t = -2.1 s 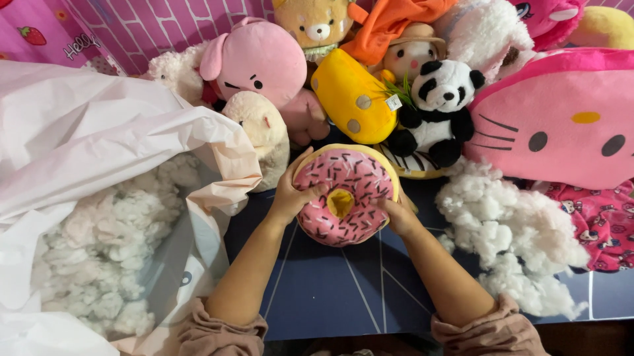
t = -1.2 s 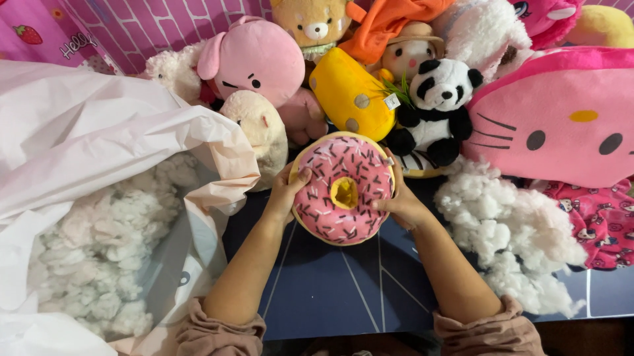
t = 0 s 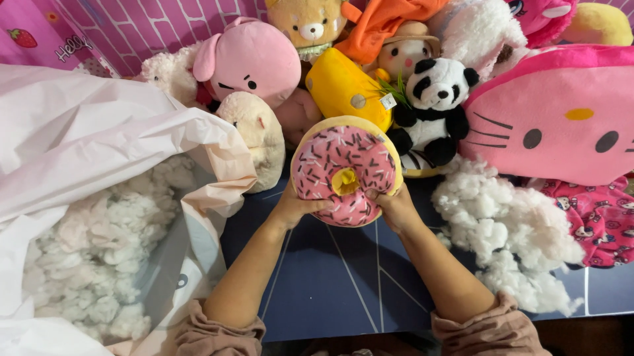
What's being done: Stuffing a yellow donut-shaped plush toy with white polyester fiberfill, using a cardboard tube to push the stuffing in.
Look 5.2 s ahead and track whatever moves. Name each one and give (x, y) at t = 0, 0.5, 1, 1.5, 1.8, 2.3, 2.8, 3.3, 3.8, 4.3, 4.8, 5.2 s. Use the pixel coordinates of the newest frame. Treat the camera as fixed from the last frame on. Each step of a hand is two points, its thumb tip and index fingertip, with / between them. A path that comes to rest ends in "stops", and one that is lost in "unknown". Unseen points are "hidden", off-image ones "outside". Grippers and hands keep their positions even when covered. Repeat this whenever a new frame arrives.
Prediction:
yellow donut plush with pink sprinkled frosting: (347, 172) (339, 166) (356, 161) (346, 157) (352, 163) (347, 163) (342, 180) (338, 178) (335, 182) (331, 193) (343, 202) (344, 200)
left hand: (336, 207)/(323, 162) (330, 193)/(314, 159) (309, 183)/(316, 157) (333, 186)/(318, 163) (324, 179)/(314, 166) (326, 177)/(309, 162) (313, 179)/(306, 163) (257, 164)/(314, 152) (270, 169)/(316, 162) (282, 171)/(318, 167) (305, 182)/(328, 185) (305, 168)/(338, 174)
right hand: (358, 190)/(366, 166) (375, 192)/(366, 168) (367, 198)/(369, 173) (380, 196)/(383, 156) (371, 183)/(370, 165) (351, 195)/(361, 171) (370, 197)/(362, 168) (365, 191)/(362, 170) (356, 198)/(358, 175) (342, 206)/(347, 179) (356, 206)/(384, 147) (358, 198)/(368, 189)

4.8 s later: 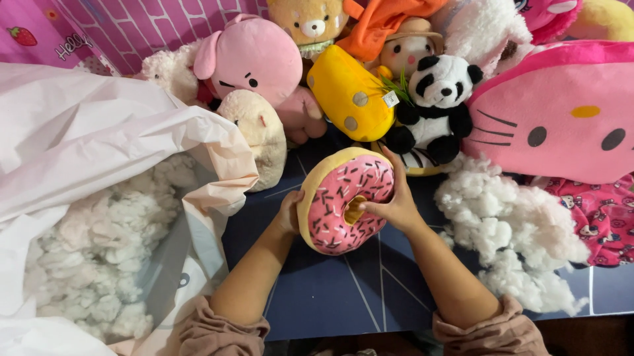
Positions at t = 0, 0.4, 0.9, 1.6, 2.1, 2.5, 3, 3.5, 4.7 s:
yellow donut plush with pink sprinkled frosting: (346, 202) (346, 201) (341, 208) (336, 191) (347, 181) (345, 199) (343, 233) (348, 232) (339, 216)
left hand: (307, 182)/(330, 185) (308, 168)/(340, 174) (317, 171)/(334, 172) (302, 159)/(329, 161) (274, 163)/(290, 145) (327, 199)/(317, 143) (331, 192)/(332, 184) (340, 197)/(332, 193) (285, 186)/(319, 184)
right hand: (359, 207)/(387, 147) (360, 198)/(371, 189) (359, 200)/(368, 159) (359, 224)/(363, 175) (367, 206)/(386, 156) (363, 197)/(384, 147) (344, 202)/(350, 180) (354, 198)/(363, 197) (355, 203)/(353, 193)

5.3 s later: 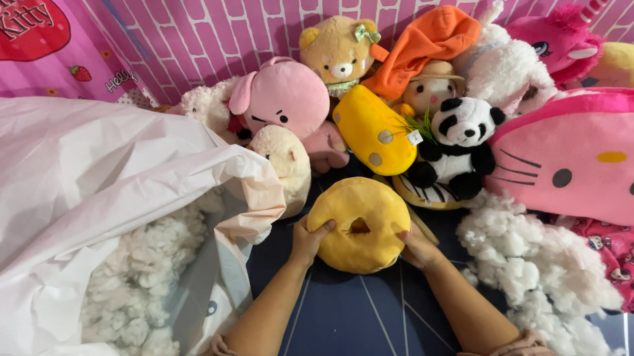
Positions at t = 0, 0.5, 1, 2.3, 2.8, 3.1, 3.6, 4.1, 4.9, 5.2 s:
yellow donut plush with pink sprinkled frosting: (359, 225) (358, 220) (355, 212) (359, 205) (357, 225) (359, 231) (350, 231) (324, 205) (299, 188) (287, 190)
brown cardboard tube: (421, 225) (421, 225) (421, 225) (421, 225) (421, 225) (421, 225) (421, 225) (399, 206) (362, 241) (362, 232)
left hand: (342, 220)/(330, 220) (328, 214)/(326, 207) (341, 226)/(330, 206) (353, 228)/(332, 211) (346, 232)/(309, 183) (342, 230)/(333, 216) (320, 230)/(331, 213) (271, 215)/(309, 196) (257, 210)/(278, 192) (281, 224)/(272, 195)
right hand: (399, 227)/(375, 211) (380, 234)/(385, 205) (372, 244)/(373, 220) (378, 240)/(389, 194) (372, 226)/(383, 194) (368, 233)/(383, 195) (412, 211)/(399, 188) (413, 232)/(415, 210) (376, 250)/(366, 231) (371, 248)/(369, 228)

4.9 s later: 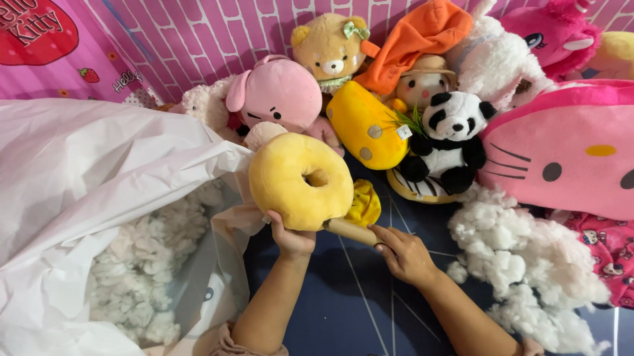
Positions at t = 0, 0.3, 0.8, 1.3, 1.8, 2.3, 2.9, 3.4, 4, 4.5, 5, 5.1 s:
yellow donut plush with pink sprinkled frosting: (301, 182) (289, 184) (303, 185) (317, 192) (337, 204) (321, 190) (343, 203) (324, 186) (337, 189) (347, 189) (351, 192) (352, 190)
brown cardboard tube: (357, 233) (357, 224) (354, 233) (355, 241) (368, 242) (351, 242) (373, 244) (370, 233) (371, 236) stops
left hand: (260, 204)/(280, 186) (282, 218)/(275, 189) (293, 206)/(282, 188) (317, 222)/(323, 201) (355, 233)/(355, 214) (316, 218)/(308, 194) (353, 230)/(346, 214) (307, 205)/(297, 184) (319, 208)/(297, 170) (337, 216)/(321, 190) (352, 220)/(337, 200) (352, 218)/(339, 199)
right hand: (379, 245)/(369, 225) (375, 242)/(372, 222) (364, 247)/(362, 234) (362, 254)/(360, 236) (365, 244)/(370, 245) (358, 253)/(359, 237) (362, 246)/(366, 242) (365, 244)/(368, 227) (369, 245)/(370, 229) (374, 246)/(374, 231) (368, 242)/(373, 242) (367, 239)/(373, 240)

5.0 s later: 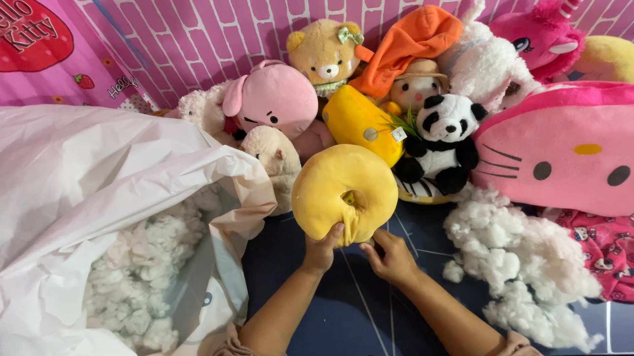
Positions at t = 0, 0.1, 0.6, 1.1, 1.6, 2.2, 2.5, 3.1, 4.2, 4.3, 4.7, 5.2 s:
yellow donut plush with pink sprinkled frosting: (345, 195) (346, 194) (329, 195) (343, 198) (326, 193) (337, 200) (341, 198) (330, 192) (338, 200) (339, 200) (335, 202) (341, 203)
left hand: (346, 223)/(332, 203) (346, 221)/(334, 202) (317, 220)/(289, 188) (327, 218)/(315, 201) (300, 205)/(290, 190) (328, 216)/(301, 202) (335, 216)/(311, 205) (314, 214)/(299, 198) (310, 225)/(288, 180) (322, 217)/(299, 188) (312, 210)/(286, 183) (329, 214)/(314, 193)

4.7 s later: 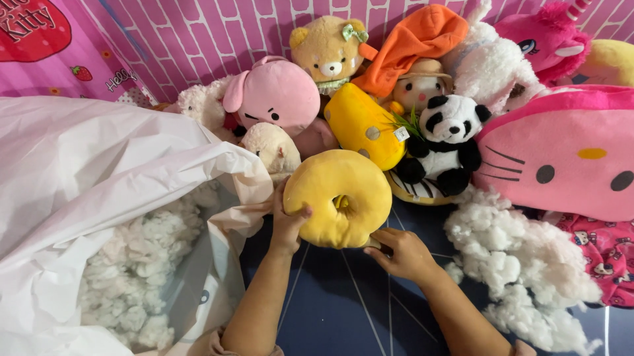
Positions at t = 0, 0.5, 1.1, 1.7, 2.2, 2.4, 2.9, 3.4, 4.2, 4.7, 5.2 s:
yellow donut plush with pink sprinkled frosting: (338, 199) (344, 200) (347, 197) (326, 188) (337, 187) (335, 190) (344, 197) (340, 191) (347, 189) (357, 222) (345, 222)
brown cardboard tube: (372, 242) (368, 246) (365, 242) (361, 236) (371, 233) (370, 237) (370, 241) (365, 240) (395, 221) (415, 209) (404, 211)
left hand: (315, 207)/(289, 179) (332, 211)/(317, 189) (332, 208)/(320, 196) (310, 209)/(292, 193) (330, 212)/(308, 192) (320, 204)/(303, 188) (336, 215)/(320, 202) (327, 208)/(311, 195) (345, 221)/(335, 199) (322, 220)/(309, 180) (343, 222)/(340, 214)
right hand: (368, 250)/(369, 237) (360, 253)/(368, 247) (356, 245)/(370, 246) (360, 244)/(363, 231) (367, 238)/(370, 228) (367, 245)/(371, 231) (362, 250)/(371, 241) (356, 247)/(364, 237) (373, 231)/(383, 220) (379, 222)/(394, 196) (371, 225)/(384, 201)

